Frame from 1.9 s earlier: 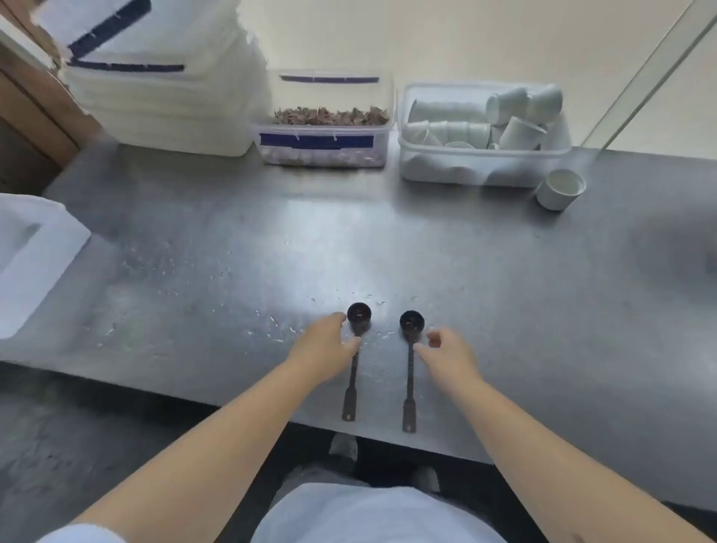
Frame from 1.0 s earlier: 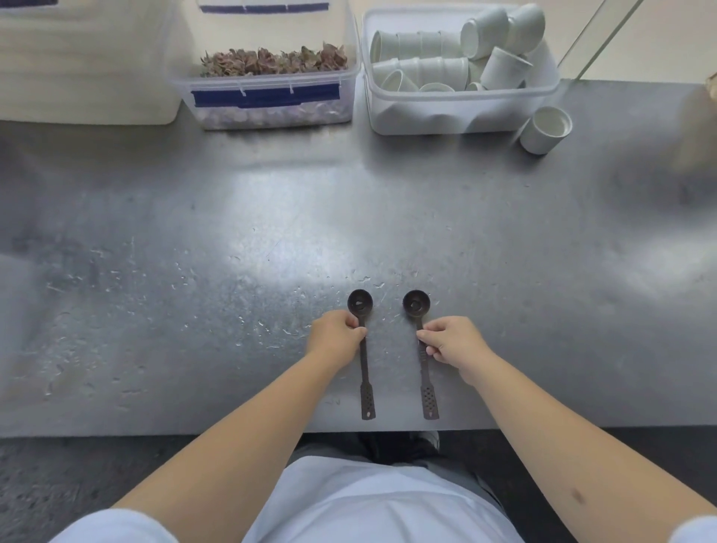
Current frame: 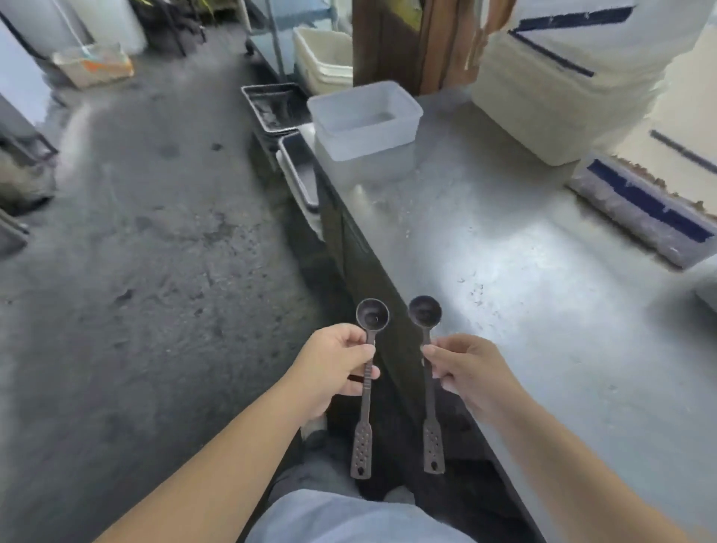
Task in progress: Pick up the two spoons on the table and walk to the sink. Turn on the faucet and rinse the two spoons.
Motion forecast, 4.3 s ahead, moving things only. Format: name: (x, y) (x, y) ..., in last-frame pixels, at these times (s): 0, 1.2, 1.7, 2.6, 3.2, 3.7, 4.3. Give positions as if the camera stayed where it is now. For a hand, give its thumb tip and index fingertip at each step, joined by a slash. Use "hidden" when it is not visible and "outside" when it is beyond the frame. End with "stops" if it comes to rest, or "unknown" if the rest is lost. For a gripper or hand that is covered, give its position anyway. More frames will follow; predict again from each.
dark brown long-handled spoon: (367, 387) outside outside outside outside outside outside
dark brown long-handled spoon: (429, 384) outside outside outside outside outside outside
left hand: (370, 347)/(373, 346) outside outside outside outside outside outside
right hand: (421, 345)/(422, 359) outside outside outside outside outside outside

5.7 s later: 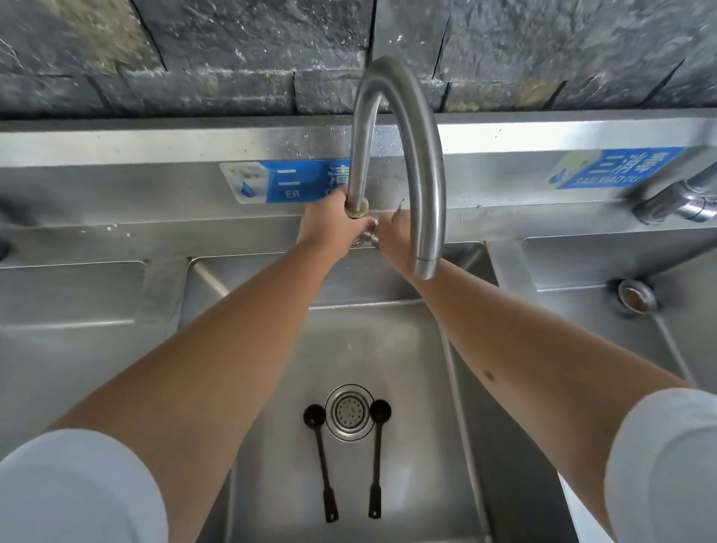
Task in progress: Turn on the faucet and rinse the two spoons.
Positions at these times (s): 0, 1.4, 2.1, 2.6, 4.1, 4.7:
dark brown long-handled spoon: (378, 458) (378, 458) (381, 485) (400, 526) (396, 362) (403, 358)
metal faucet lever handle: (395, 221) (383, 235) stops
left hand: (372, 218)/(363, 209) (374, 428)/(374, 428) (375, 446)/(378, 438) (398, 446)/(412, 427) (385, 321)/(393, 303) (386, 309)/(399, 297)
right hand: (390, 216)/(387, 224) (376, 425)/(379, 428) (383, 464)/(373, 467) (399, 483)/(384, 476) (386, 355)/(372, 352) (397, 357)/(381, 344)

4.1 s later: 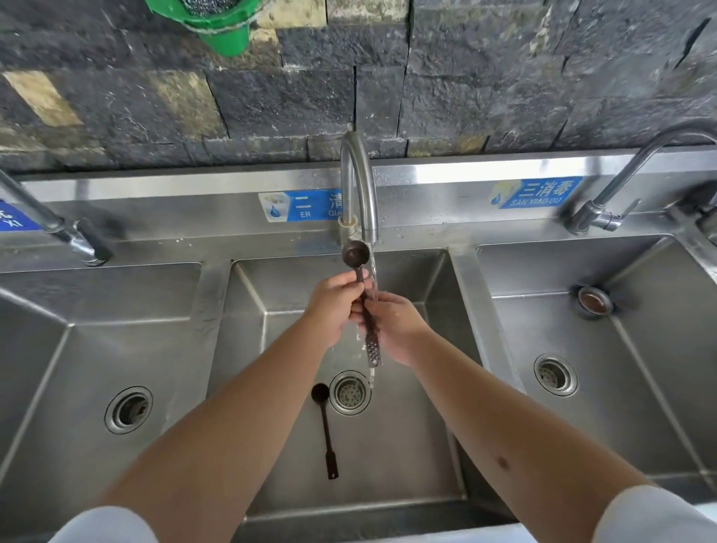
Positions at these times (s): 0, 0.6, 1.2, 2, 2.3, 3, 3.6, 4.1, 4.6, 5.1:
dark brown long-handled spoon: (365, 303) (368, 298) (388, 386) (364, 278) (366, 260) (390, 414) (422, 427) (576, 393) (586, 416) (556, 437)
left hand: (363, 288)/(370, 278) (363, 280)/(373, 272) (381, 348)/(384, 337) (362, 283)/(370, 272) (365, 267)/(369, 252) (386, 404)/(390, 398) (421, 416)/(430, 405) (571, 390)/(576, 384) (581, 410)/(584, 411) (554, 430)/(556, 431)
right hand: (363, 308)/(353, 302) (368, 305)/(356, 294) (391, 405)/(386, 389) (367, 303)/(360, 288) (367, 281)/(364, 269) (390, 417)/(378, 421) (419, 436)/(409, 433) (571, 397)/(567, 404) (575, 403)/(588, 411) (558, 437)/(558, 432)

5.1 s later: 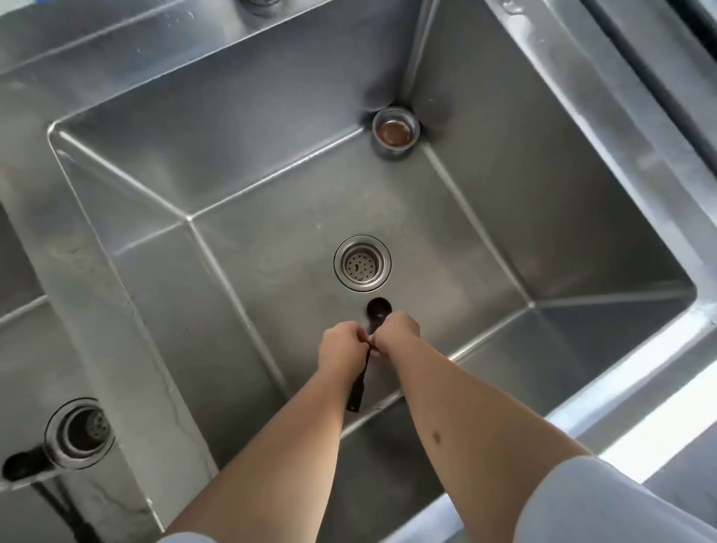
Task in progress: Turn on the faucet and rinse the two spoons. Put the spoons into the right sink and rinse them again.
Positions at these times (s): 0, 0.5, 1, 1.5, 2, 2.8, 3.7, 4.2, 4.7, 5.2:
dark brown long-handled spoon: (58, 504) (58, 504) (58, 504) (58, 504) (48, 509) outside outside outside outside outside
left hand: (363, 347)/(368, 344) (334, 326)/(316, 291) outside outside (13, 501)/(22, 495) outside outside outside outside outside
right hand: (371, 351)/(375, 340) (328, 332)/(358, 284) outside outside/(21, 498) (14, 503)/(28, 500) outside outside outside outside outside

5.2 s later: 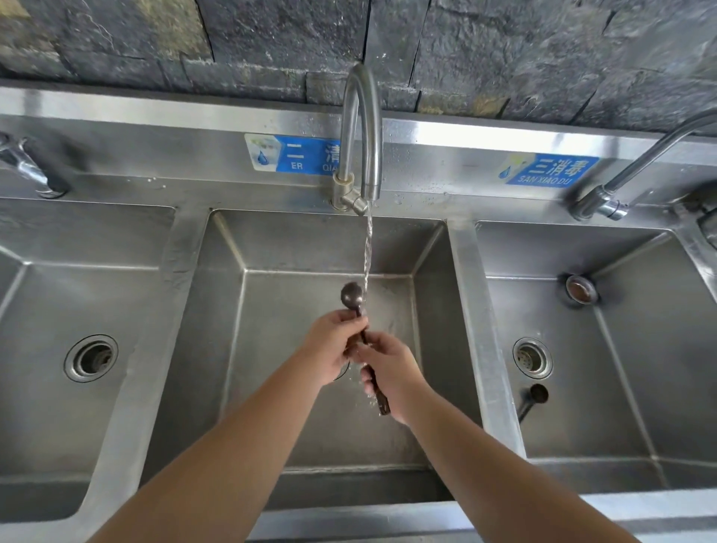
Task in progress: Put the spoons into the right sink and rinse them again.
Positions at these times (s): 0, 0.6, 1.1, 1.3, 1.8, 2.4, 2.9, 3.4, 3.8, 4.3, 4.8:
dark brown long-handled spoon: (367, 349) (371, 332) (362, 253) (361, 235) (349, 321) (431, 416) (570, 383) (519, 389) (504, 389) (515, 377) (515, 377)
left hand: (366, 322)/(366, 322) (365, 310)/(375, 310) (357, 244)/(368, 238) (356, 229)/(364, 221) (346, 308)/(355, 306) (427, 405)/(432, 403) (557, 375)/(563, 371) (512, 386)/(513, 381) (502, 384)/(499, 380) (521, 360)/(500, 343) (524, 317)/(501, 272)
right hand: (359, 350)/(353, 343) (365, 333)/(357, 322) (359, 261)/(346, 252) (355, 244)/(346, 236) (347, 327)/(340, 315) (427, 415)/(422, 401) (564, 383)/(562, 379) (517, 392)/(524, 394) (503, 389)/(499, 391) (529, 377)/(525, 384) (526, 336)/(543, 282)

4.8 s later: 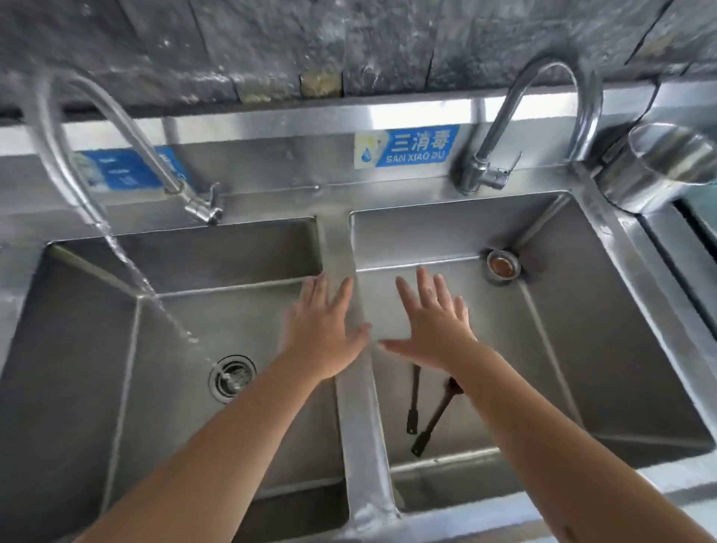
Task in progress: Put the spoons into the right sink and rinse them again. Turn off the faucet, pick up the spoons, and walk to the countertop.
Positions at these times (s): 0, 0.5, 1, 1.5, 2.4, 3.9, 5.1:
dark brown long-handled spoon: (416, 383) (416, 383) (416, 383) (416, 383) (416, 383) (416, 383) (440, 366)
dark brown long-handled spoon: (441, 409) (441, 409) (441, 409) (441, 409) (441, 409) (441, 409) (478, 386)
left hand: (369, 319)/(347, 271) (163, 340)/(149, 284) (151, 269)/(153, 208) (176, 227)/(185, 183) (167, 261)/(179, 212) (434, 412)/(434, 390) (440, 365)/(448, 356)
right hand: (376, 340)/(399, 274) (174, 345)/(187, 291) (156, 272)/(185, 232) (180, 219)/(194, 196) (170, 262)/(172, 229) (440, 415)/(441, 407) (475, 367)/(467, 365)

